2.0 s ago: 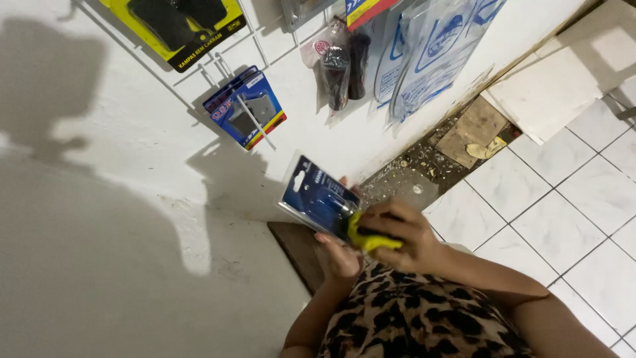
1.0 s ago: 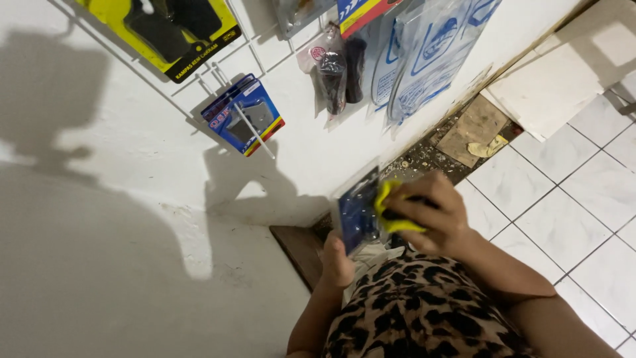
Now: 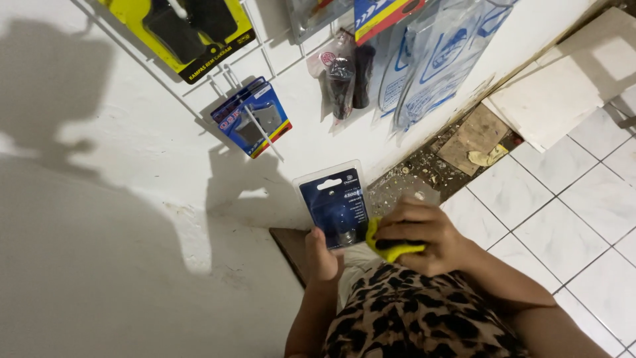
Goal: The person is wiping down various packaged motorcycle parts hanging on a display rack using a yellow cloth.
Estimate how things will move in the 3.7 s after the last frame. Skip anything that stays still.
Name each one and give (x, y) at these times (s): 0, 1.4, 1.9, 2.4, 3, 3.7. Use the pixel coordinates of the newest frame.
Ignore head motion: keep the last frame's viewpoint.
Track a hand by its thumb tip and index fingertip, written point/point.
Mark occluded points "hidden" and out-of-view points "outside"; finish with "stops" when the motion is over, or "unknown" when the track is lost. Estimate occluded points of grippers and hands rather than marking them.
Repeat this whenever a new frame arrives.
yellow cloth: (390, 243) (392, 225) (408, 216) (409, 198) (390, 196) (407, 244)
dark blue blister pack: (336, 208) (339, 204) (359, 209) (363, 215) (369, 218) (345, 205)
left hand: (316, 230)/(341, 217) (334, 218)/(355, 236) (347, 231)/(349, 248) (351, 240)/(352, 253) (383, 233)/(380, 233) (339, 240)/(357, 220)
right hand: (389, 255)/(375, 238) (389, 232)/(381, 220) (408, 232)/(395, 207) (412, 202)/(406, 185) (390, 211)/(384, 188) (393, 242)/(371, 220)

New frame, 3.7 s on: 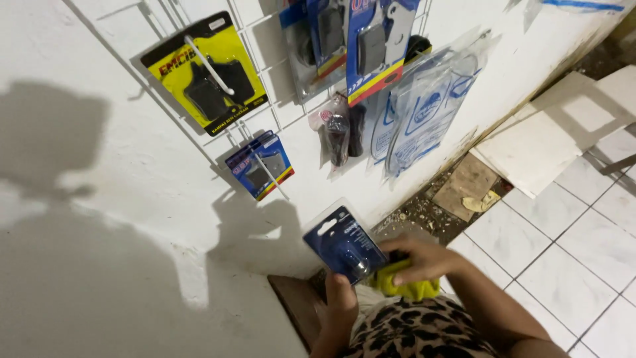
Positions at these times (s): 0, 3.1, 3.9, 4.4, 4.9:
yellow cloth: (405, 281) hidden hidden (500, 209) (436, 230)
yellow brake pad pack: hidden hidden hidden (367, 218) (406, 237)

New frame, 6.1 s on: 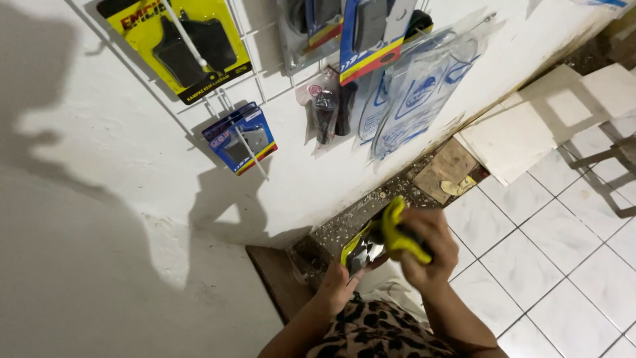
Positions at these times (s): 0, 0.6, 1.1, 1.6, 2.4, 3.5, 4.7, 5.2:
yellow cloth: (400, 233) (403, 228) (405, 239) (436, 213) (430, 229) (380, 254) (364, 269) (371, 254)
yellow brake pad pack: (363, 250) (364, 260) (370, 247) (387, 221) (394, 236) (359, 277) (353, 236) (348, 260)
left hand: (355, 273)/(355, 261) (340, 272)/(374, 252) (353, 265)/(379, 244) (374, 244)/(385, 223) (399, 246)/(392, 224) (356, 288)/(359, 256) (357, 282)/(346, 261) (337, 273)/(362, 253)
right hand: (395, 249)/(398, 223) (394, 244)/(400, 223) (406, 248)/(402, 226) (437, 220)/(432, 199) (435, 238)/(421, 219) (378, 270)/(374, 245) (368, 282)/(356, 259) (369, 266)/(364, 239)

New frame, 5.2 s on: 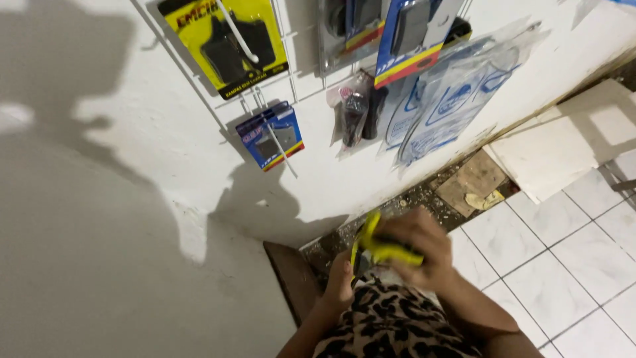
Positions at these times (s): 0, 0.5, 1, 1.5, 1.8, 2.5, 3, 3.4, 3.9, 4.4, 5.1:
yellow cloth: (386, 244) (373, 277) (402, 240) (383, 290) (386, 288) (396, 271) (390, 279) (393, 284) (381, 299) (375, 304) (387, 259)
yellow brake pad pack: (360, 253) (367, 243) (375, 263) (385, 251) (379, 244) (370, 256) (358, 259) (367, 266) (364, 254) (360, 251) (371, 251)
left hand: (349, 264)/(374, 247) (349, 263)/(365, 246) (361, 271)/(380, 243) (365, 274)/(376, 243) (359, 272)/(375, 244) (377, 316)/(384, 269) (363, 288)/(351, 231) (377, 274)/(361, 234) (367, 273)/(358, 235) (376, 260)/(381, 242) (377, 257)/(380, 228)
right hand: (383, 255)/(379, 228) (374, 285)/(369, 260) (395, 262)/(395, 238) (389, 298)/(382, 273) (390, 302)/(379, 274) (395, 282)/(388, 260) (388, 289)/(382, 268) (391, 295)/(384, 273) (379, 314)/(371, 290) (381, 316)/(368, 295) (387, 275)/(380, 252)

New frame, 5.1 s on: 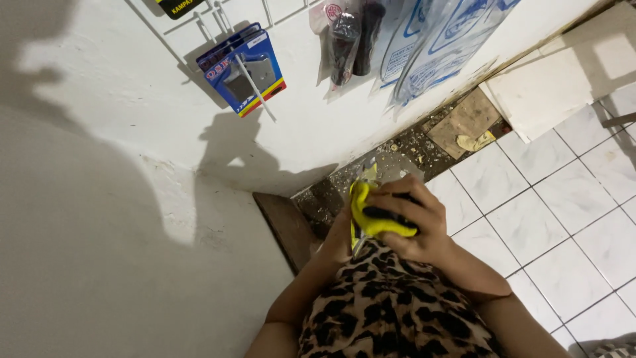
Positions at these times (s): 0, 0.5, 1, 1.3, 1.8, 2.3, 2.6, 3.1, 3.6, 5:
yellow cloth: (378, 214) (381, 206) (371, 215) (368, 230) (371, 239) (363, 240) (380, 192) (415, 179) (390, 201) (364, 227)
yellow brake pad pack: (361, 204) (354, 205) (332, 193) (326, 199) (323, 200) (316, 201) (322, 203) (333, 190) (355, 201) (358, 188)
left hand: (366, 210)/(371, 180) (336, 216)/(368, 192) (305, 216)/(328, 166) (307, 237)/(313, 171) (304, 229)/(315, 165) (295, 221)/(317, 160) (295, 222)/(323, 159) (292, 209)/(337, 161) (314, 210)/(365, 197) (321, 203)/(364, 198)
right hand: (377, 230)/(370, 206) (379, 214)/(376, 192) (366, 229)/(362, 205) (361, 237)/(357, 216) (370, 244)/(357, 231) (360, 247)/(351, 230) (373, 205)/(372, 185) (410, 184)/(414, 164) (389, 218)/(388, 191) (370, 240)/(360, 213)

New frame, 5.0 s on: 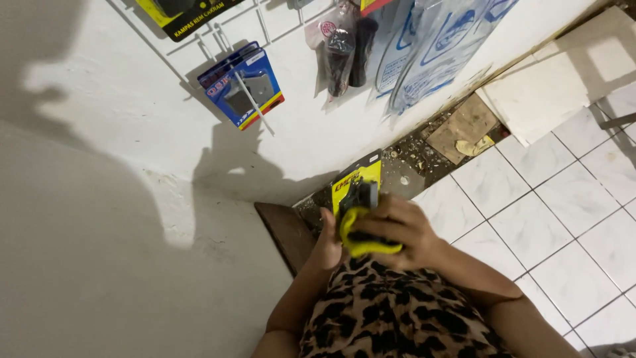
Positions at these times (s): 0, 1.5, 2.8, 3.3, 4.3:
yellow cloth: (365, 235) (366, 238) (367, 210) (376, 189) (350, 235)
yellow brake pad pack: (358, 196) (354, 195) (354, 196) (351, 207) (338, 185)
left hand: (322, 213)/(364, 206) (319, 210)/(367, 187) (314, 231)/(351, 196) (348, 231)/(341, 209) (335, 219)/(338, 205)
right hand: (371, 247)/(359, 221) (364, 247)/(357, 227) (366, 225)/(359, 202) (372, 202)/(369, 176) (358, 240)/(354, 217)

